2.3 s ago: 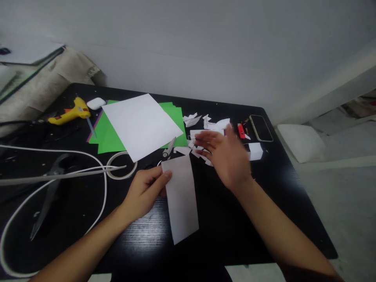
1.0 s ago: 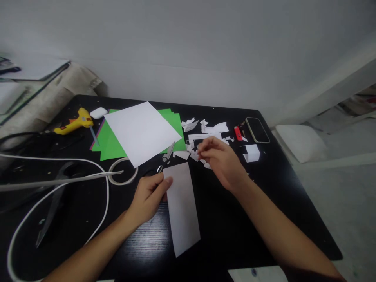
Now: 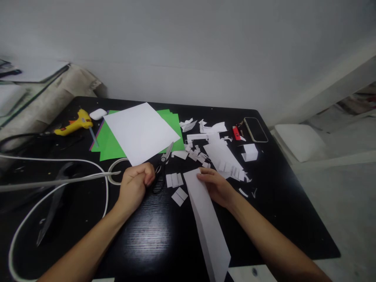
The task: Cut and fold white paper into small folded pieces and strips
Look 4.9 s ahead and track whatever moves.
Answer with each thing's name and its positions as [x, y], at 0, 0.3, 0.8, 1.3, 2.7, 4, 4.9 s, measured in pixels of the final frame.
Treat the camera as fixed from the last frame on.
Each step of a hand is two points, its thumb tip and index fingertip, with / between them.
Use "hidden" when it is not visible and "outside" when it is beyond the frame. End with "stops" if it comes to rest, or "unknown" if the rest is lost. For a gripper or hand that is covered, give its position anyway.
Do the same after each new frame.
folded white paper sheet: [208, 223] [204, 223] [200, 219] [200, 219] [194, 218] [192, 209] [165, 231]
left hand: [152, 176]/[148, 184] [157, 164]/[160, 161] [158, 173]/[148, 167] [156, 171]/[152, 174] [162, 170]/[157, 202] [175, 176]/[175, 181] [141, 214]/[136, 209]
right hand: [196, 176]/[196, 178] [194, 176]/[194, 178] [194, 174]/[194, 177] [193, 174]/[195, 177] [188, 177]/[192, 183] [183, 186]/[191, 199] [191, 228]/[183, 230]

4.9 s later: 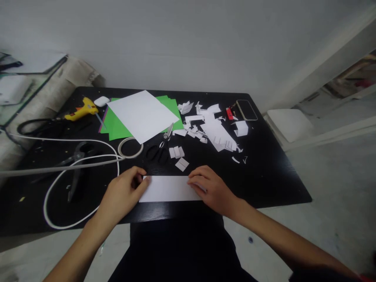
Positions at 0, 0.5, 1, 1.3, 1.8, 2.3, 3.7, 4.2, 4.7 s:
left hand: [150, 176]/[145, 176] [167, 197]/[179, 184] [168, 198]/[178, 184] [167, 198]/[177, 184] [165, 199]/[177, 183] [158, 202]/[160, 184] [151, 207]/[152, 181] [169, 199]/[167, 180] [173, 201]/[176, 179]
right hand: [192, 184]/[186, 185] [194, 201]/[186, 200] [197, 188]/[188, 190] [202, 183]/[193, 185] [189, 192]/[176, 187] [187, 192]/[174, 188] [178, 195]/[171, 183] [195, 191]/[186, 179] [195, 190]/[186, 179]

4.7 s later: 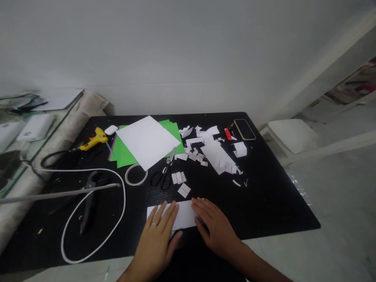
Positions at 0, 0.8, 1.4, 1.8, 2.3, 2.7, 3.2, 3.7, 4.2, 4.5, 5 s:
left hand: [177, 229]/[179, 206] [155, 226]/[160, 210] [155, 225]/[158, 209] [156, 217]/[158, 208] [163, 210]/[163, 208] [179, 199]/[177, 205] [161, 202]/[159, 208] [141, 205]/[138, 213] [149, 205]/[146, 211] [156, 211]/[157, 205] [159, 204]/[156, 206]
right hand: [198, 218]/[188, 206] [165, 206]/[167, 209] [195, 198]/[198, 204] [203, 196]/[206, 202] [199, 197]/[202, 204] [189, 201]/[190, 205] [190, 202]/[190, 205] [190, 203]/[191, 205] [187, 203]/[188, 207] [188, 222]/[183, 204] [187, 206]/[184, 207]

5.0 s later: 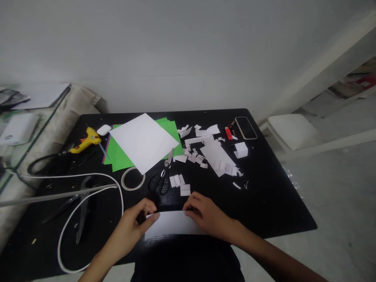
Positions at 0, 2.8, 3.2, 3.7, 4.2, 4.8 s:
folded white paper sheet: [176, 223] [192, 145] [185, 146] [182, 159] [184, 161] [191, 132]
left hand: [158, 212]/[154, 214] [158, 155]/[162, 184] [176, 145]/[174, 153] [157, 133]/[152, 141] [167, 138]/[159, 126] [168, 137]/[167, 142]
right hand: [187, 213]/[184, 213] [186, 148]/[184, 131] [180, 156]/[181, 133] [194, 150]/[193, 146] [191, 147]/[189, 140] [205, 132]/[207, 116]

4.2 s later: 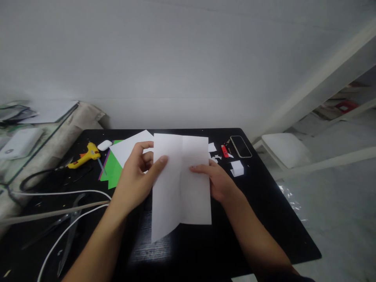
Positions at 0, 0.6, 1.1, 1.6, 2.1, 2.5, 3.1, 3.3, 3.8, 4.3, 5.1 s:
folded white paper sheet: [182, 182] [189, 153] [186, 150] [176, 162] [176, 161] [176, 161] [176, 155] [180, 156] [180, 197] [190, 211] [170, 242]
left hand: [167, 159]/[159, 147] [167, 158]/[167, 161] [166, 154]/[159, 145] [156, 152]/[147, 144] [150, 152]/[133, 136] [155, 162]/[149, 153] [154, 163]/[149, 152] [152, 162]/[150, 154] [175, 180]/[175, 181] [174, 173]/[173, 181] [149, 218]/[148, 227]
right hand: [189, 167]/[187, 160] [202, 154]/[203, 138] [204, 154]/[204, 138] [206, 151]/[206, 152] [206, 149]/[218, 149] [206, 154]/[208, 151] [206, 160]/[211, 148] [206, 157]/[210, 149] [174, 189]/[172, 180] [178, 180]/[176, 185] [202, 226]/[203, 234]

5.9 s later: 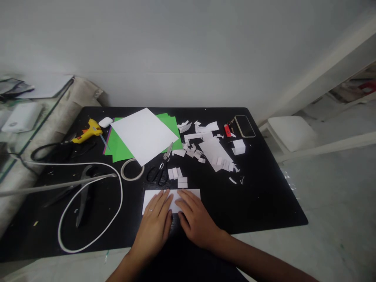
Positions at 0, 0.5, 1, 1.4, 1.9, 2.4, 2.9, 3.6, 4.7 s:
left hand: [168, 211]/[174, 196] [173, 211]/[174, 195] [174, 211]/[174, 193] [173, 209]/[174, 193] [172, 210]/[173, 192] [172, 209]/[173, 191] [172, 209]/[172, 192] [172, 209]/[173, 191] [178, 193]/[175, 199]
right hand: [181, 213]/[173, 202] [181, 214]/[173, 202] [192, 211]/[185, 197] [195, 203]/[187, 194] [182, 206]/[174, 195] [195, 199]/[189, 193] [175, 192]/[178, 197] [196, 188]/[198, 197] [183, 197]/[184, 201]

